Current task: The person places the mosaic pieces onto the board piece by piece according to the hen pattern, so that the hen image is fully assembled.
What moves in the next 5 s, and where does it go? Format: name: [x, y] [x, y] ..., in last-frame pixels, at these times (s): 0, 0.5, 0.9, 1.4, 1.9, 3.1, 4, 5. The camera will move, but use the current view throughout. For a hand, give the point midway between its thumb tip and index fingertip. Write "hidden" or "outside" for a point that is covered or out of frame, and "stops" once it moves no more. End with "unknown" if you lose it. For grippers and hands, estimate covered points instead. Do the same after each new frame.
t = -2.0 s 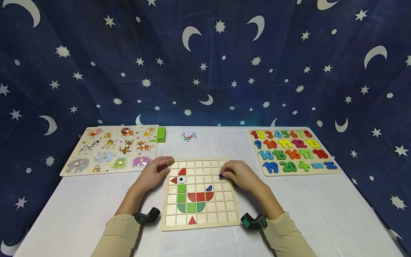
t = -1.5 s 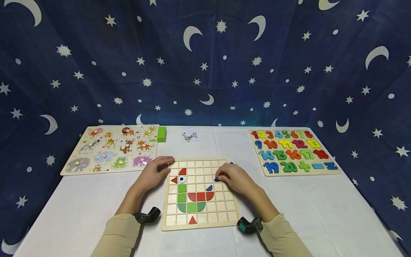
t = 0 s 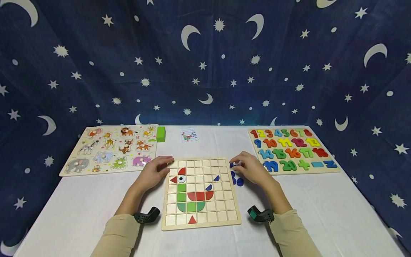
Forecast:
blue semicircle mosaic piece: [235, 168] [235, 168] [235, 168] [239, 169] [239, 170] [225, 176] stops
right hand: [232, 167] [236, 169] [236, 170] [238, 171] [240, 172] [226, 177] [225, 179] [234, 175]

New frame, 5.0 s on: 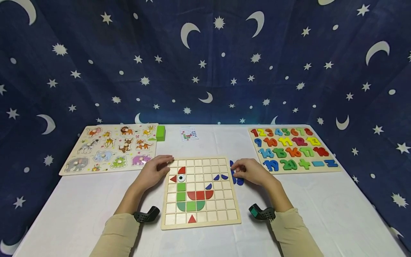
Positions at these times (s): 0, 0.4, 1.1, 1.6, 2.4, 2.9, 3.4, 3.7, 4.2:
blue semicircle mosaic piece: [233, 173] [233, 172] [234, 170] [235, 172] [219, 185] stops
right hand: [234, 174] [234, 173] [235, 174] [236, 175] [220, 186] [219, 188] [223, 172] [231, 164] [232, 166]

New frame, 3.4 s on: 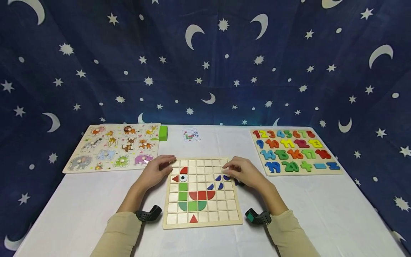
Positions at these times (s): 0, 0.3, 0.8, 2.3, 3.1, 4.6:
blue semicircle mosaic piece: [233, 164] [233, 164] [234, 165] [227, 187] stops
right hand: [225, 173] [233, 165] [233, 167] [231, 188] [230, 188] [246, 181]

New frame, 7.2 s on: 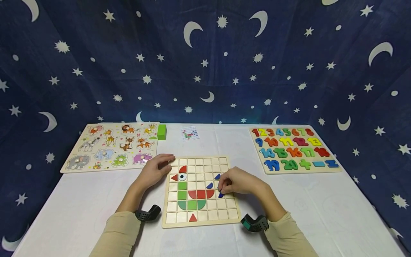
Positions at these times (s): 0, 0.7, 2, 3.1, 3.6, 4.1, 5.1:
blue semicircle mosaic piece: hidden hidden [240, 182] [229, 191] stops
right hand: [222, 194] [223, 196] [244, 184] [234, 193] [233, 195] [233, 195] [238, 179]

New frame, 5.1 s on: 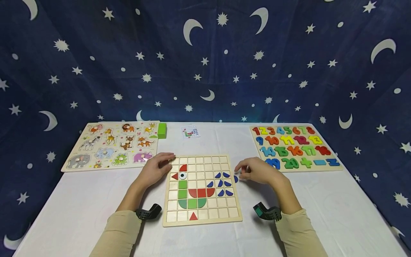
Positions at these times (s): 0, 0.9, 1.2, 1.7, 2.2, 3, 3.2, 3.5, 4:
blue semicircle mosaic piece: [236, 178] [237, 178] [237, 176] [236, 173] [231, 177] [231, 202] [230, 203] [230, 203] hidden
right hand: [238, 178] [239, 182] [235, 180] [233, 178] [230, 181] [232, 202] stops

